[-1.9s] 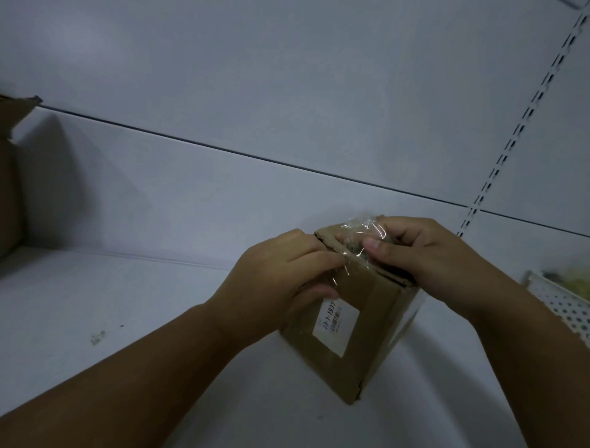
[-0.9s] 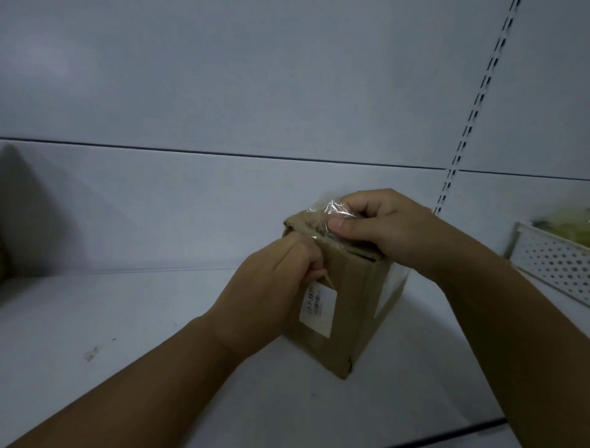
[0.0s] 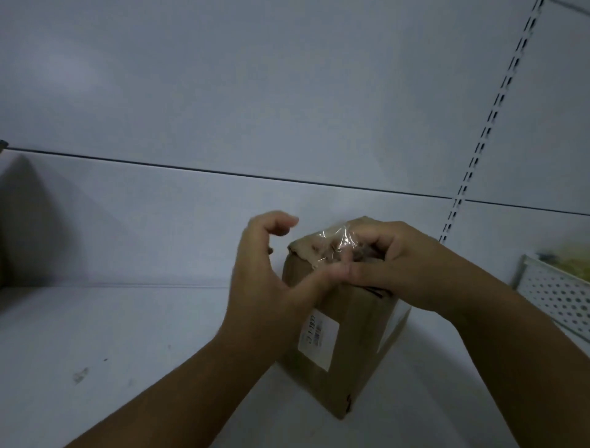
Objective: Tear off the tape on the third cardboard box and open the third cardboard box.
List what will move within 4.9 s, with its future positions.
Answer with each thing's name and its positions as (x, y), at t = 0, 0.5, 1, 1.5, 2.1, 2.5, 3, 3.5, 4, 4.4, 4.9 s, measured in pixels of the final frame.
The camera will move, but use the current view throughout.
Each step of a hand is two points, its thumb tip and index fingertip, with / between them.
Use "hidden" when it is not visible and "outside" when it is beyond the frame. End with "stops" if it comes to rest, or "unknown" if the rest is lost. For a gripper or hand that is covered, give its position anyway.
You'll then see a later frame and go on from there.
small cardboard box with white labels: (346, 316) (350, 309) (351, 309) (330, 299) (259, 275) (267, 277) (342, 272) stops
crumpled strip of clear tape: (339, 244) (335, 242) (367, 198) (415, 209) (350, 239) (389, 291) (422, 246) (483, 250) outside outside outside
left hand: (344, 278)/(308, 225) (382, 328)/(330, 230) (377, 329)/(324, 230) (292, 313)/(305, 226) (325, 204)/(328, 192) (326, 222)/(327, 219) (454, 241)/(467, 208) (478, 235)/(485, 232) outside outside outside
right hand: (324, 266)/(331, 269) (324, 259)/(329, 261) (361, 199)/(354, 212) (445, 170)/(435, 185) (349, 228)/(339, 243) (380, 284)/(384, 308) (422, 240)/(417, 244) (485, 247)/(469, 240) outside outside outside

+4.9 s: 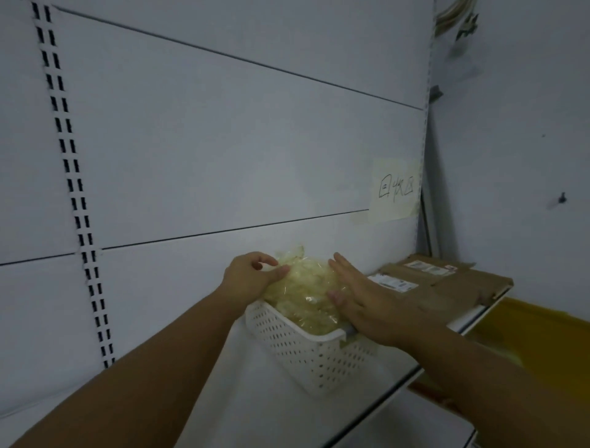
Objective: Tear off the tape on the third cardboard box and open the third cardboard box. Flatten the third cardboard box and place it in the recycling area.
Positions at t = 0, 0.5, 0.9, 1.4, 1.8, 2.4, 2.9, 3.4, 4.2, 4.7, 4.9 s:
left hand: (293, 264)/(280, 262) (230, 264)/(224, 260) outside unknown
right hand: (328, 289)/(327, 254) (357, 240)/(360, 228) (9, 373)/(25, 309) outside unknown

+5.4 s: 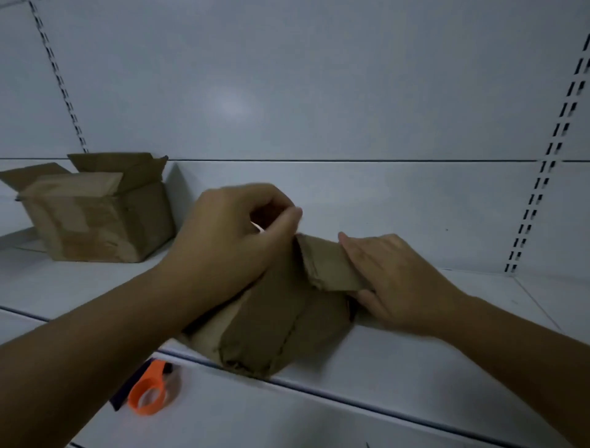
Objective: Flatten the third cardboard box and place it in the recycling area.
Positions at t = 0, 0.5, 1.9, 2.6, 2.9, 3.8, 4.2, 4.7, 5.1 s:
small cardboard box with white labels: (275, 307) (294, 290) (282, 295) (383, 274) hidden hidden hidden outside outside
left hand: (303, 209)/(304, 215) (243, 295)/(225, 243) (228, 272)/(215, 251) (292, 218)/(293, 218) outside unknown
right hand: (350, 286)/(341, 235) (286, 262)/(312, 273) (335, 283)/(373, 288) (589, 279)/outside unknown

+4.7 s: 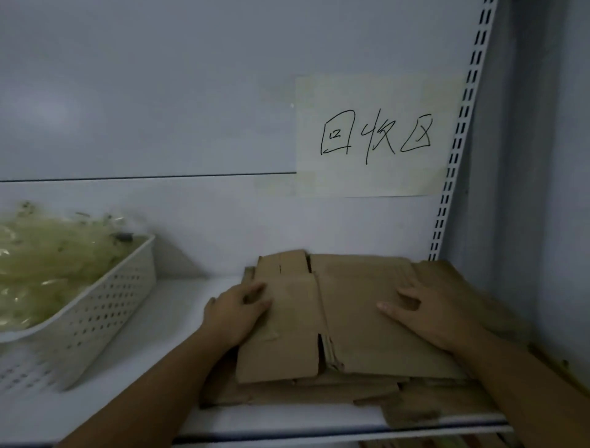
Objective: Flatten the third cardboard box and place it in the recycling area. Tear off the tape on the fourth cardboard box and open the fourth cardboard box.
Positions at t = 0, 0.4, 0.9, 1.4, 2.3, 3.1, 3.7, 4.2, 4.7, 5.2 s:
small cardboard box with white labels: (350, 319) (320, 335) hidden hidden hidden hidden hidden hidden hidden hidden
left hand: (270, 291)/(264, 278) (261, 291)/(257, 285) outside unknown
right hand: (376, 303)/(393, 284) (361, 301)/(381, 285) outside unknown

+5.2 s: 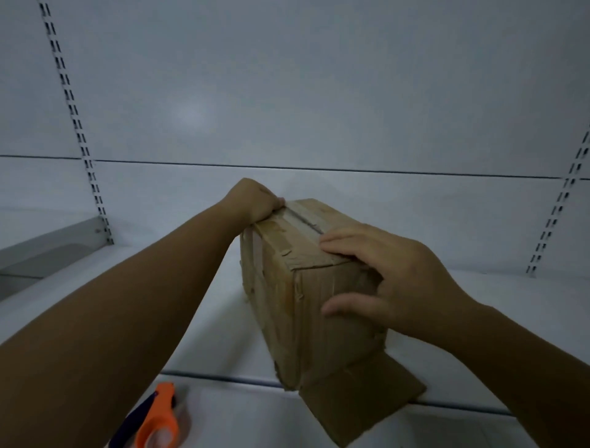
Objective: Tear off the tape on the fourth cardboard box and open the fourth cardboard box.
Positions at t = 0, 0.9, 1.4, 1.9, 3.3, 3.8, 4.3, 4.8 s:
cardboard box with brown tape patches: (313, 296) (312, 298) (323, 304) (299, 298) (363, 261) hidden hidden hidden
long strip of clear tape: (306, 224) (305, 231) (338, 186) (313, 167) (448, 109) outside outside outside
left hand: (287, 197)/(278, 205) (273, 201)/(273, 208) (315, 179)/(329, 187) (300, 170)/(323, 176) (428, 123)/(446, 128) outside outside outside
right hand: (318, 305)/(314, 240) (350, 271)/(346, 272) (349, 127)/(349, 133) (282, 195)/(306, 154) (516, 173)/(469, 202) outside outside outside

